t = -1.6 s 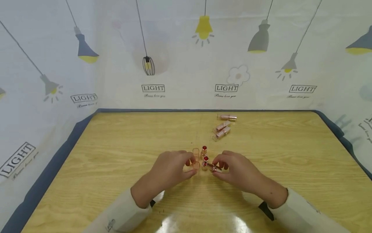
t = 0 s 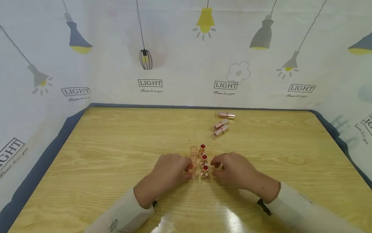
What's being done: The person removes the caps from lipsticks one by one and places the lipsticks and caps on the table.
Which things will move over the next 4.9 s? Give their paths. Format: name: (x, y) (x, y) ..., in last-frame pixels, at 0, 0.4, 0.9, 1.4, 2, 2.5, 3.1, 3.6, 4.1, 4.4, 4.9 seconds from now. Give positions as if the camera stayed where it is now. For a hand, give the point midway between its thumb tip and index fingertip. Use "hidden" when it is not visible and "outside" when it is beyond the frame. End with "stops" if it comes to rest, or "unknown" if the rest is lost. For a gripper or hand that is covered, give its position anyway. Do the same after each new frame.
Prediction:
rose-gold lipstick: (221, 130) (221, 130) (220, 131) (220, 131) (221, 132) (224, 135) (226, 137) (211, 153) (203, 160) stops
clear pink lipstick cap: (216, 134) (216, 134) (216, 135) (216, 134) (216, 135) (218, 136) (219, 134) (203, 151) (194, 159) stops
left hand: (192, 172) (190, 173) (191, 172) (191, 172) (189, 173) (181, 170) (188, 151) (195, 154) (197, 157) stops
right hand: (211, 167) (223, 136) (221, 131) (220, 131) (222, 130) (223, 131) (227, 139) (210, 154) (202, 160) stops

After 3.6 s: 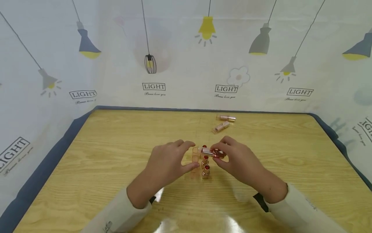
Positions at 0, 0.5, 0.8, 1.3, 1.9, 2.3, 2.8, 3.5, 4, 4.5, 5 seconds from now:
rose-gold lipstick: (213, 153) (205, 159) (204, 160) (203, 159) (205, 158) (205, 158) (205, 158) (205, 158) (207, 158) (211, 156) (212, 154)
clear pink lipstick cap: (205, 151) (196, 158) (195, 158) (195, 157) (197, 158) (197, 158) (196, 158) (195, 158) (193, 157) (192, 156) (193, 154)
right hand: (212, 154) (204, 160) (204, 160) (204, 160) (206, 159) (206, 159) (206, 161) (206, 160) (208, 160) (210, 157) (213, 154)

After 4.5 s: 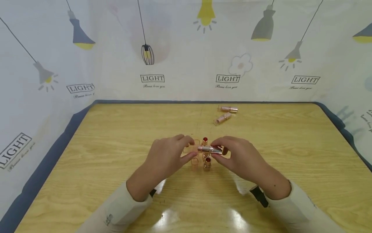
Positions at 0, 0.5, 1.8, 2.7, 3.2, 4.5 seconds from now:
rose-gold lipstick: (211, 150) (213, 147) (206, 132) stops
clear pink lipstick cap: (192, 150) (192, 148) (188, 141) (190, 132) (193, 136) (195, 136)
left hand: (195, 148) (194, 148) (188, 142) (189, 135) (193, 137) (195, 140)
right hand: (211, 150) (214, 147) (207, 136) (206, 138) (208, 138) (227, 114)

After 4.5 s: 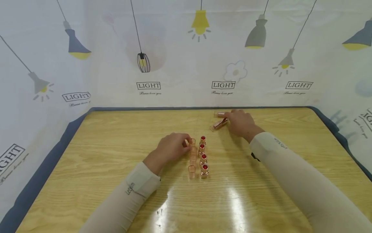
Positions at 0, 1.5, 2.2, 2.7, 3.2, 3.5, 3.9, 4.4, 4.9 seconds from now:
rose-gold lipstick: (221, 124) (220, 121) (209, 135) (203, 153) (202, 158) stops
clear pink lipstick cap: (216, 127) (213, 121) (201, 135) (194, 153) (194, 158) stops
left hand: (192, 146) (182, 141) (194, 138) (202, 149) (204, 159) (203, 158) stops
right hand: (224, 119) (219, 123) (214, 136) (208, 152) (206, 158) stops

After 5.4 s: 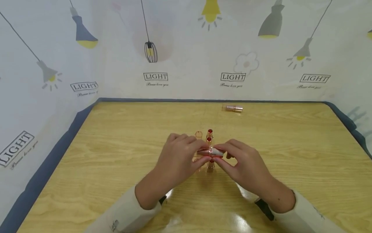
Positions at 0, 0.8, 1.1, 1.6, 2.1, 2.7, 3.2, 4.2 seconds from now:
left hand: (208, 152) (208, 155) (208, 153) (208, 154) (208, 157) (208, 156) (204, 151) (202, 147)

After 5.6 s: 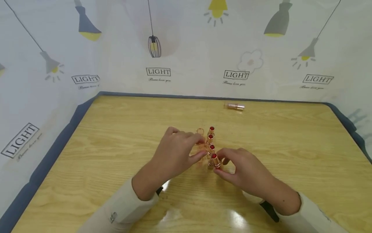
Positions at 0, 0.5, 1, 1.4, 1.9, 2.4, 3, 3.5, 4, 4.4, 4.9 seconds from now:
rose-gold lipstick: (217, 161) (218, 171) (218, 175) (215, 176) stops
clear pink lipstick cap: (200, 148) (201, 148) (200, 149) (200, 149) (200, 149) (200, 150) (200, 151) (200, 156) (202, 156) (202, 161) (202, 166)
left hand: (204, 147) (206, 147) (204, 147) (204, 147) (204, 148) (204, 148) (202, 150) (204, 154) (206, 155) (204, 159) (202, 164)
right hand: (214, 163) (216, 172) (214, 175) (211, 175) (210, 176) (210, 176) (218, 174) (221, 159) (218, 151) stops

